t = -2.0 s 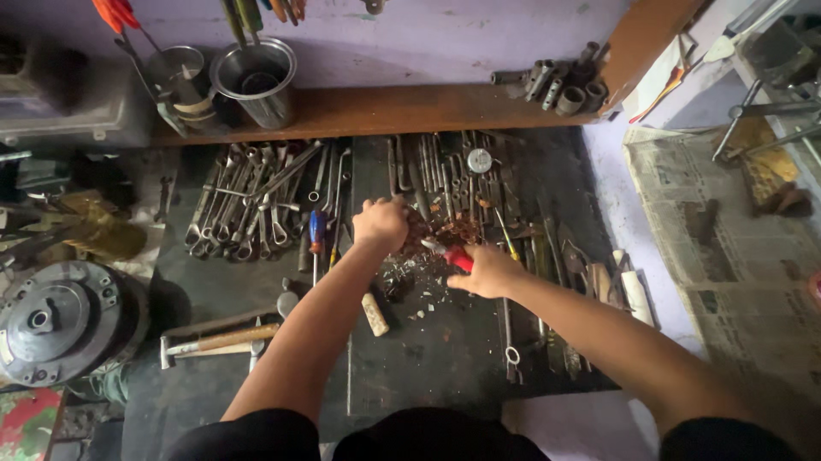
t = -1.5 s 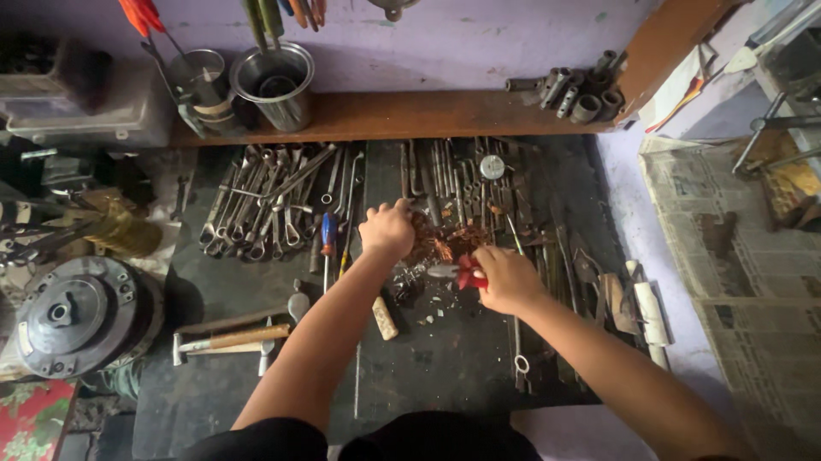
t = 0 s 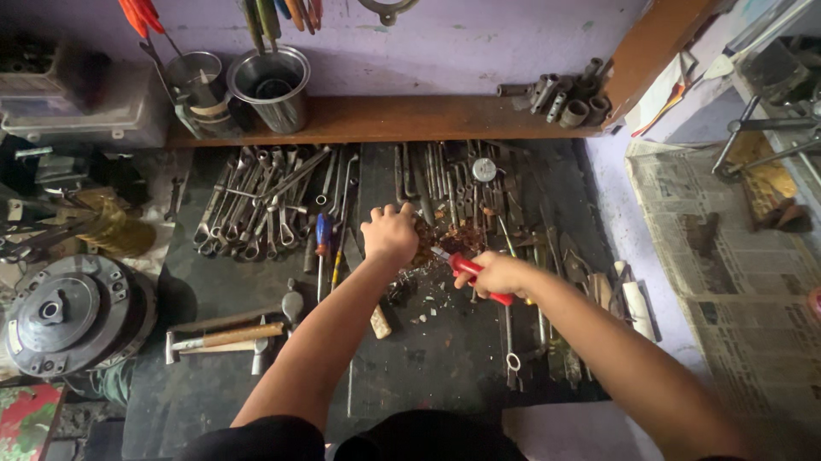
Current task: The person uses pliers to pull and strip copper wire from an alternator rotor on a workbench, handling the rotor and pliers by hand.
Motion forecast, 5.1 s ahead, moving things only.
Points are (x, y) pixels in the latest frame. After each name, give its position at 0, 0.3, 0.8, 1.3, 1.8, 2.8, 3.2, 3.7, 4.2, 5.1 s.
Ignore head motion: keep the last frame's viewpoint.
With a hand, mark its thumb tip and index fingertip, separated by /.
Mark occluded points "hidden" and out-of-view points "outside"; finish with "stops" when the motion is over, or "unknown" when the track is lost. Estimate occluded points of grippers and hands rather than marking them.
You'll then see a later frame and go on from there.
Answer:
red-handled pliers: (467, 268) (465, 265) (467, 266) (467, 270) (469, 271) (473, 265) (464, 262) (465, 261) (466, 261) (485, 254)
right hand: (486, 294)/(459, 285) (481, 283)/(463, 284) (454, 285)/(463, 283) (454, 296)/(474, 291) (479, 279)/(478, 259) (492, 285)/(472, 278) (478, 281)/(467, 279) (468, 276)/(476, 253) (457, 292)/(483, 281) (489, 268)/(489, 251)

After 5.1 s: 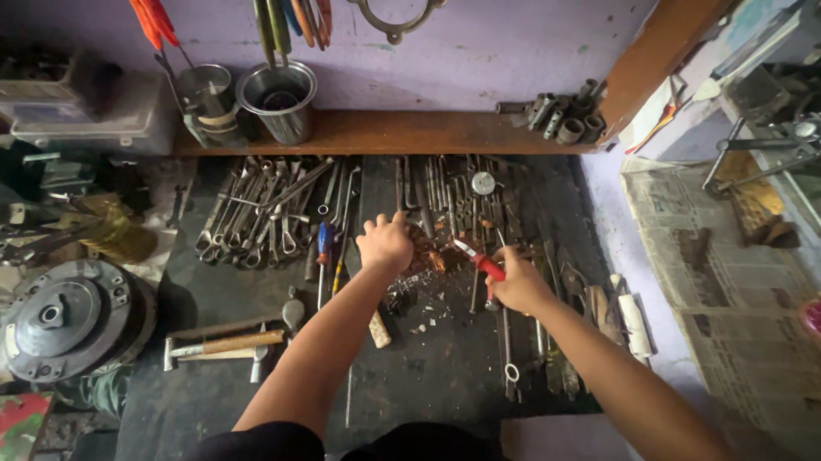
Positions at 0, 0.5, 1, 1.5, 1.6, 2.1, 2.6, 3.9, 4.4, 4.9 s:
red-handled pliers: (486, 265) (470, 276) (464, 273) (459, 261) (461, 269) (455, 258) (455, 257) (462, 263) (463, 271) (461, 272)
right hand: (490, 279)/(490, 262) (488, 292)/(467, 292) (459, 271)/(467, 275) (458, 266)/(461, 266) (460, 267)/(459, 270) (455, 257)/(463, 256) (448, 254)/(457, 256) (469, 271)/(466, 254) (470, 287)/(461, 278) (465, 297)/(469, 283)

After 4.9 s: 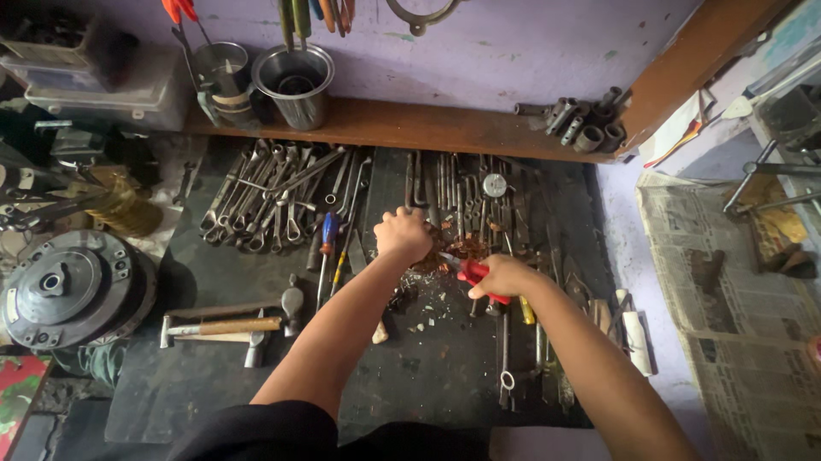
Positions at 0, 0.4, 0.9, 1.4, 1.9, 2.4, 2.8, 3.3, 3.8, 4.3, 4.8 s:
right hand: (472, 298)/(477, 284) (468, 297)/(465, 274) (466, 304)/(466, 294) (490, 299)/(468, 279) (485, 284)/(472, 287) (473, 279)/(477, 266) (460, 293)/(476, 284) (471, 284)/(478, 266) (467, 304)/(463, 292) (502, 290)/(489, 269) (485, 288)/(475, 256)

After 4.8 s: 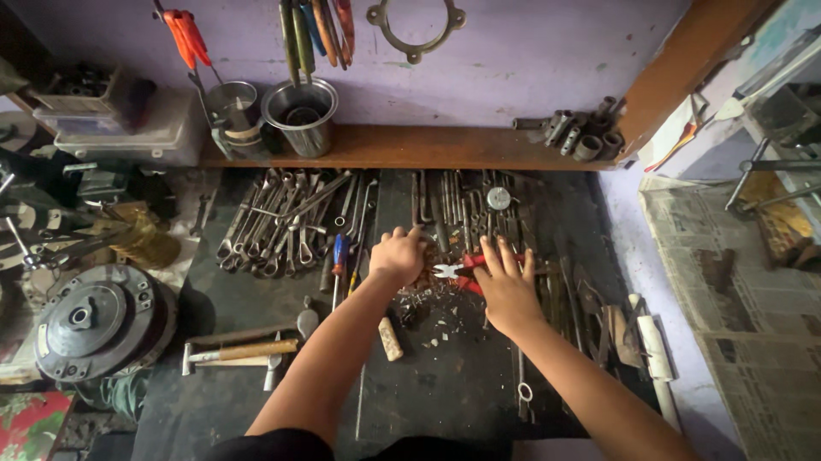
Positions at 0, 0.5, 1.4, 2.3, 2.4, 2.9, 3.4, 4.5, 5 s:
red-handled pliers: (471, 273) (490, 292) (506, 295) (498, 264) (497, 260) (516, 287) (513, 310) stops
alternator rotor with copper windings: (422, 261) (435, 263) (432, 262) (442, 272) (443, 270) (444, 272) (449, 276) (440, 279) (438, 273)
yellow-handled screwdriver: (532, 286) (532, 286) (532, 286) (532, 286) (532, 286) (532, 286) (543, 288) (505, 280) (486, 267)
left hand: (422, 245)/(416, 235) (436, 245)/(429, 236) (429, 241)/(419, 232) (435, 265)/(439, 252) (435, 264)/(435, 249) (426, 281)/(433, 263) (432, 283)/(431, 268) (442, 296)/(426, 270) (443, 283)/(422, 267)
right hand: (491, 303)/(479, 271) (496, 307)/(498, 306) (500, 315)/(494, 305) (456, 281)/(467, 261) (457, 277)/(467, 256) (502, 309)/(497, 298) (536, 304)/(546, 286) (503, 278)/(510, 272) (484, 262)/(497, 268)

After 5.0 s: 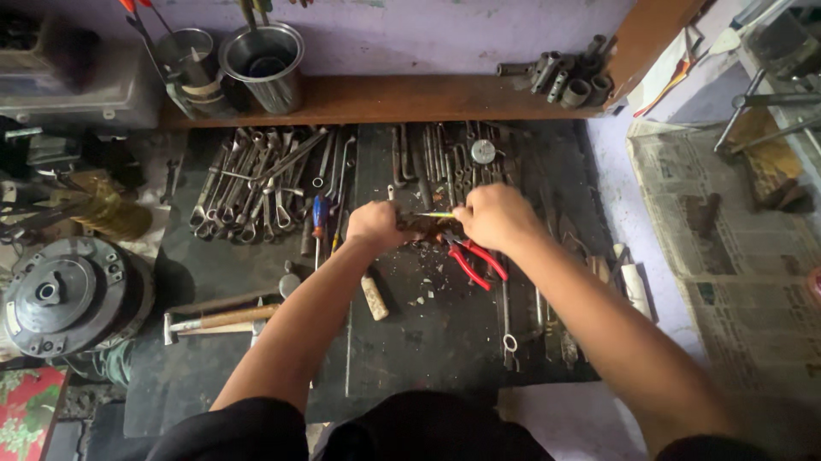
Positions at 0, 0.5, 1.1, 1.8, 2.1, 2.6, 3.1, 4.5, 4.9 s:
yellow-handled screwdriver: (455, 215) (461, 224) (452, 208) (426, 215) (430, 222) (467, 225) (440, 207) (497, 213) (521, 225)
left hand: (418, 237)/(397, 223) (416, 235)/(401, 218) (415, 235)/(395, 217) (413, 213)/(388, 206) (415, 217)/(394, 206) (413, 247)/(398, 219) (411, 251)/(405, 224) (414, 245)/(409, 218) (418, 241)/(411, 216)
right hand: (457, 213)/(471, 218) (457, 235)/(462, 234) (451, 214)/(452, 218) (424, 228)/(429, 220) (429, 234)/(431, 217) (461, 235)/(457, 218) (452, 214)/(440, 200) (502, 223)/(500, 208) (503, 253)/(513, 234)

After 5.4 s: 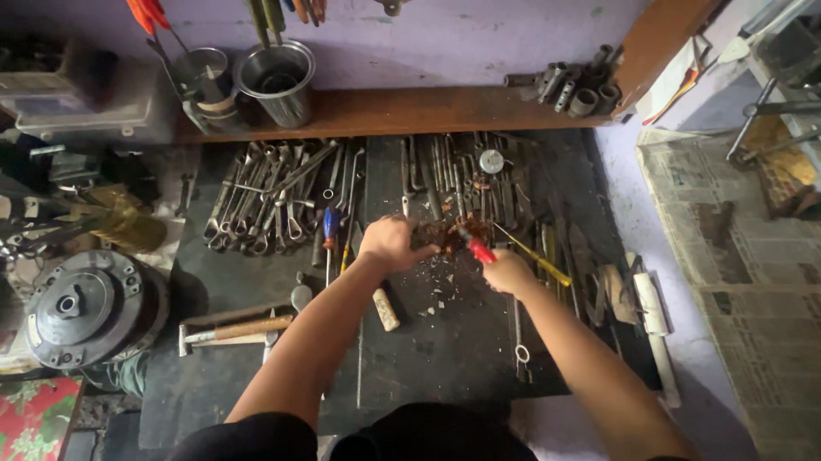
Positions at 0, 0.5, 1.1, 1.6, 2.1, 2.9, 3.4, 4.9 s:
red-handled pliers: (481, 251) (469, 244) (464, 246) (462, 249) (475, 254) (477, 250) (482, 207) (507, 233)
left hand: (436, 253)/(412, 231) (430, 263)/(420, 232) (424, 265)/(418, 235) (427, 253)/(411, 230) (421, 256)/(416, 236) (419, 249)/(424, 243) (436, 264)/(426, 239) (420, 264)/(419, 237)
right hand: (485, 268)/(483, 265) (499, 261)/(487, 260) (494, 257)/(485, 257) (471, 280)/(459, 276) (489, 287)/(477, 266) (499, 279)/(494, 250) (494, 209)/(488, 203) (487, 268)/(486, 253)

